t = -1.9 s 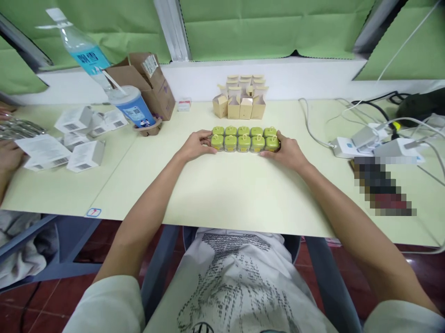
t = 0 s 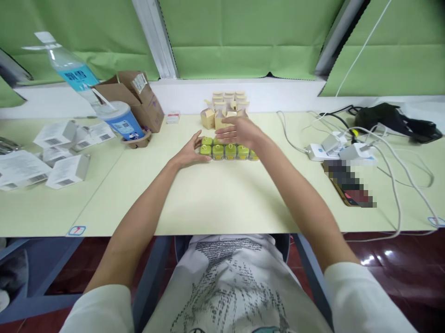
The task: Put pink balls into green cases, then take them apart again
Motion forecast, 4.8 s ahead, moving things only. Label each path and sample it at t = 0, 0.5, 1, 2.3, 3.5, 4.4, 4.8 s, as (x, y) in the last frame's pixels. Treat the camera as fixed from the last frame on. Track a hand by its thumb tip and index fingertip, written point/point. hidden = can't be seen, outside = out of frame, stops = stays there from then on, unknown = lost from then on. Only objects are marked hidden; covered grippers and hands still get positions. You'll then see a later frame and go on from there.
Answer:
green case with loop: (207, 141) (206, 143) (207, 149) (214, 186) stops
green case with loop: (205, 150) (206, 152) (210, 161) (221, 205) stops
green case with loop: (218, 142) hidden hidden (218, 145) (230, 180) stops
green case with loop: (218, 151) (218, 151) hidden (218, 153) (235, 194) stops
left hand: (213, 160)/(204, 128) (213, 160)/(210, 137) (213, 158)/(209, 135) (220, 161)/(223, 122) (207, 160)/(215, 131) (218, 160)/(224, 130) (228, 160)/(229, 123)
right hand: (221, 119)/(223, 121) (196, 132)/(203, 132) (208, 141)/(209, 139) (216, 135)/(215, 131) (238, 157)/(233, 151) (228, 137)/(227, 132) (228, 137)/(227, 132)

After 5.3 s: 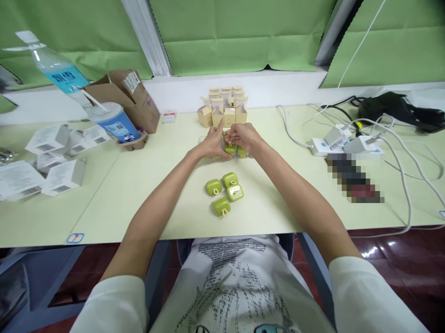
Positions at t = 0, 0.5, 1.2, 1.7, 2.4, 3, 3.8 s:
green case with loop: (229, 138) (245, 179) stops
green case with loop: (230, 148) (252, 193) stops
green case with loop: (240, 139) (240, 139) (242, 141) (243, 141) (260, 160) (261, 177) (261, 177)
green case with loop: (243, 152) (243, 152) (243, 152) (244, 150) (269, 173) (269, 192) (269, 192)
left hand: (232, 160)/(224, 118) (232, 161)/(226, 118) (245, 163)/(239, 114) (248, 161)/(238, 112) (247, 162)/(243, 114) (257, 158)/(250, 110) (262, 161)/(255, 113)
right hand: (228, 131)/(230, 126) (250, 178)/(246, 175) (241, 128)/(242, 125) (241, 134)/(240, 129) (265, 153)/(266, 156) (274, 157)/(272, 154) (253, 135)/(253, 129)

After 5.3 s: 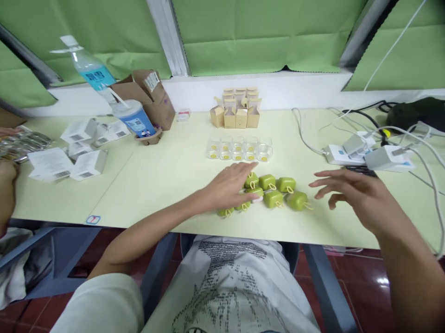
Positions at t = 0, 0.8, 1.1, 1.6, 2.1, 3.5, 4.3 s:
left hand: (259, 195)/(259, 167) (261, 202)/(263, 200) (261, 212)/(275, 202) (265, 208)/(265, 205) (217, 145)/(221, 138) (222, 140)/(223, 133) (217, 146)/(219, 145)
right hand: (323, 178)/(315, 177) (287, 203)/(286, 182) (293, 205)/(292, 179) (253, 184)/(246, 186) (263, 142)/(257, 137) (253, 139)/(251, 133) (244, 142)/(239, 143)

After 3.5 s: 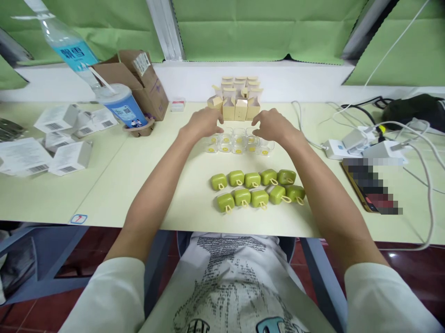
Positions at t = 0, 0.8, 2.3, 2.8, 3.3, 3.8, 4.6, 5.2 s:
green case with loop: (225, 202) (225, 202) (225, 202) (225, 202) (225, 202) (223, 193) (218, 193) (218, 193)
green case with loop: (242, 196) (242, 196) (242, 196) (242, 196) (242, 196) (238, 190) stops
green case with loop: (252, 179) (252, 179) (252, 179) (252, 179) (252, 179) (248, 177) (244, 170) (244, 170)
green case with loop: (269, 177) (269, 177) (269, 177) (269, 177) (269, 177) (261, 169) (256, 165) (256, 165)
green case with loop: (277, 194) (277, 194) (277, 194) (277, 194) (277, 194) (264, 185) (258, 180) (258, 180)
green case with loop: (286, 177) (286, 177) (286, 177) (286, 177) (286, 177) (276, 173) (271, 171) (271, 171)
green case with loop: (295, 193) (295, 193) (295, 193) (295, 193) (295, 193) (280, 187) stops
left hand: (221, 132)/(222, 126) (214, 139)/(216, 138) (216, 138)/(216, 137) (214, 138)/(216, 137) (231, 218)/(230, 166) (236, 197)/(240, 172) (228, 183)/(225, 148) (222, 154)/(205, 120)
right hand: (253, 133)/(251, 126) (244, 135)/(237, 137) (270, 138)/(266, 133) (263, 141)/(262, 138) (281, 205)/(272, 163) (261, 192)/(256, 176) (276, 137)/(271, 133) (263, 139)/(263, 140)

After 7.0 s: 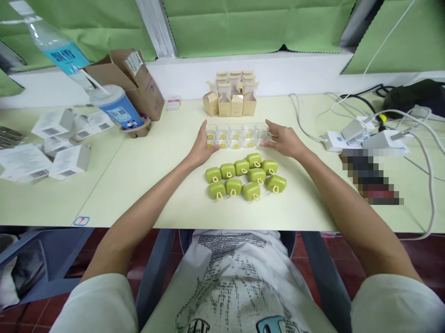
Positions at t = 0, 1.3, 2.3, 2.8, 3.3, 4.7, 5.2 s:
green case with loop: (213, 174) (213, 174) (213, 174) (213, 174) (213, 174) (243, 153) (239, 157)
left hand: (222, 147)/(206, 119) (222, 148)/(206, 120) (221, 147)/(202, 119) (225, 147)/(204, 119) (227, 147)/(207, 118) (238, 165)/(237, 146) (240, 170)/(237, 152)
right hand: (258, 146)/(264, 119) (236, 151)/(234, 129) (262, 136)/(257, 132) (260, 146)/(266, 129) (258, 149)/(265, 124) (240, 160)/(231, 144) (239, 166)/(228, 143)

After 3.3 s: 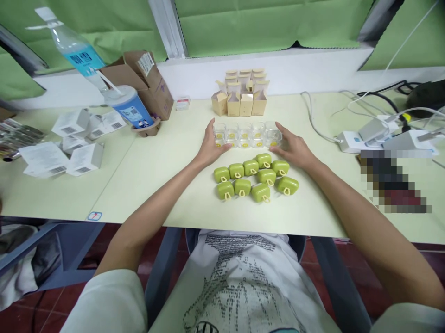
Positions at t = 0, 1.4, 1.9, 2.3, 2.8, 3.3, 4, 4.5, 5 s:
green case with loop: (222, 174) (253, 153) (248, 157) (259, 163) (263, 137) (241, 159) (218, 155) (224, 156) (218, 151)
pale pink ball: hidden (242, 153) (243, 159) (251, 160) (237, 143) (257, 159) (289, 128) (284, 127) hidden
left hand: (235, 147)/(215, 117) (249, 165)/(247, 145) (250, 170)/(248, 151) (252, 165)/(253, 158) (242, 156)/(239, 137) (254, 174)/(258, 147) (223, 161)/(221, 154) (227, 159)/(222, 158) (227, 157)/(219, 158)
right hand: (268, 149)/(275, 124) (250, 160)/(242, 143) (249, 166)/(239, 142) (254, 163)/(239, 144) (262, 146)/(260, 126) (255, 154)/(246, 158) (288, 132)/(288, 123) (283, 134)/(283, 126) (281, 133)/(275, 130)

